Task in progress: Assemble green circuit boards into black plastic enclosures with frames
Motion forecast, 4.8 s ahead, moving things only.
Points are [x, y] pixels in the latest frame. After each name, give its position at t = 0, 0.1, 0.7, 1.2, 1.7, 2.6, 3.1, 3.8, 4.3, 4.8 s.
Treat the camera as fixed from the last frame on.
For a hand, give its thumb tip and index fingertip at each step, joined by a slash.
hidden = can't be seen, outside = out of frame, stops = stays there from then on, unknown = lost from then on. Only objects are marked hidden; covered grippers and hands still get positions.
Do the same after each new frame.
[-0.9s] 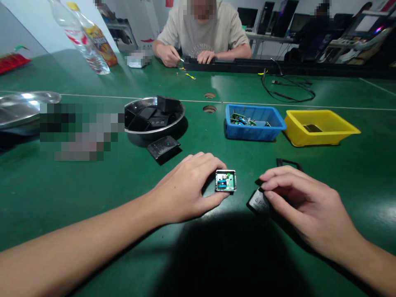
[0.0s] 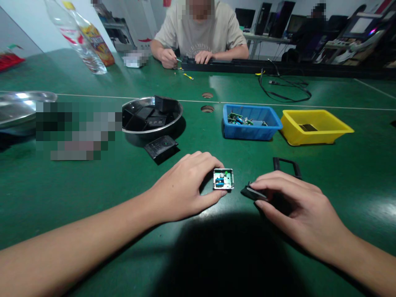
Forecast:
black plastic cover with prongs: [254, 193] [253, 194] [246, 200] [249, 188] [247, 179] [247, 190] [245, 190] [242, 203] [242, 202] [249, 200]
right hand: [259, 201]/[249, 190] [263, 199]/[252, 196] [262, 203]/[249, 203] [262, 193]/[255, 188] [257, 200]/[248, 181] [257, 201]/[251, 189] [259, 200]/[250, 188] [257, 218]/[248, 209] [255, 227]/[240, 212] [260, 214]/[249, 210]

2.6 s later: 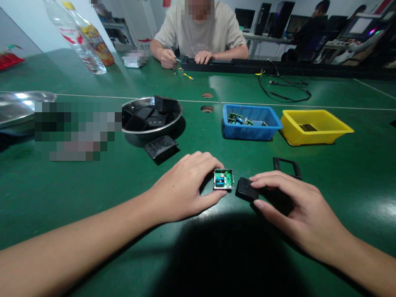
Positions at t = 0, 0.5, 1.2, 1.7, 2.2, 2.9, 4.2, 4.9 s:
black enclosure with green circuit board: [223, 179] [224, 180] [224, 179] [224, 181] [227, 185] stops
black plastic cover with prongs: [247, 190] [245, 190] [242, 203] [242, 202] [249, 200] [250, 200] [252, 199] [256, 194]
left hand: [224, 190]/[223, 175] [225, 190]/[223, 176] [225, 190]/[223, 175] [223, 191]/[225, 177] [219, 192]/[228, 177] [219, 194]/[228, 178] [226, 200]/[229, 180] [225, 198]/[229, 182]
right hand: [257, 201]/[251, 190] [260, 200]/[250, 188] [257, 218]/[248, 209] [255, 227]/[240, 213] [260, 215]/[249, 210] [257, 215]/[253, 205] [257, 213]/[253, 204] [258, 208]/[253, 194]

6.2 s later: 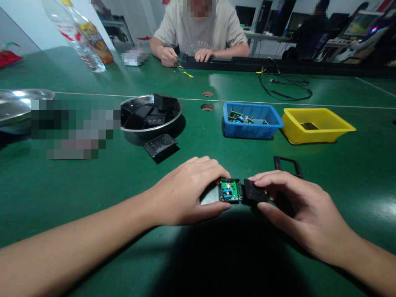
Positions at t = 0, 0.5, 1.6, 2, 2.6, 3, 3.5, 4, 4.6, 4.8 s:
black plastic cover with prongs: [256, 191] [279, 163] [277, 164] [279, 165] [283, 168] [284, 167] [283, 170] [282, 190] [279, 190] [277, 192]
left hand: [230, 206]/[228, 185] [231, 206]/[229, 185] [230, 206]/[228, 184] [230, 206]/[228, 184] [230, 206]/[229, 184] [230, 206]/[229, 184] [226, 195]/[229, 177] [242, 222]/[271, 217] [260, 226]/[250, 212] [251, 227]/[254, 219]
right hand: [259, 208]/[254, 188] [288, 165]/[279, 158] [287, 165]/[275, 161] [289, 166]/[275, 163] [294, 164]/[281, 170] [294, 164]/[280, 168] [293, 168]/[281, 171] [297, 187]/[285, 193] [293, 188]/[278, 192] [289, 190]/[275, 194]

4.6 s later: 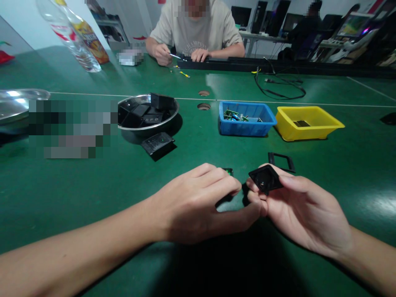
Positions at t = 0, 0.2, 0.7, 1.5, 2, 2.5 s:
black plastic cover with prongs: [266, 179] [265, 181] [267, 208] [259, 237] [257, 240] [257, 241]
left hand: [250, 212]/[242, 202] [242, 214]/[244, 207] [229, 210]/[226, 212] [222, 211]/[215, 220] [224, 204]/[226, 211] [223, 205]/[231, 208]
right hand: [278, 177]/[266, 181] [275, 179]/[263, 183] [280, 224]/[266, 203] [267, 274]/[261, 230] [269, 275]/[265, 249] [266, 275]/[260, 247]

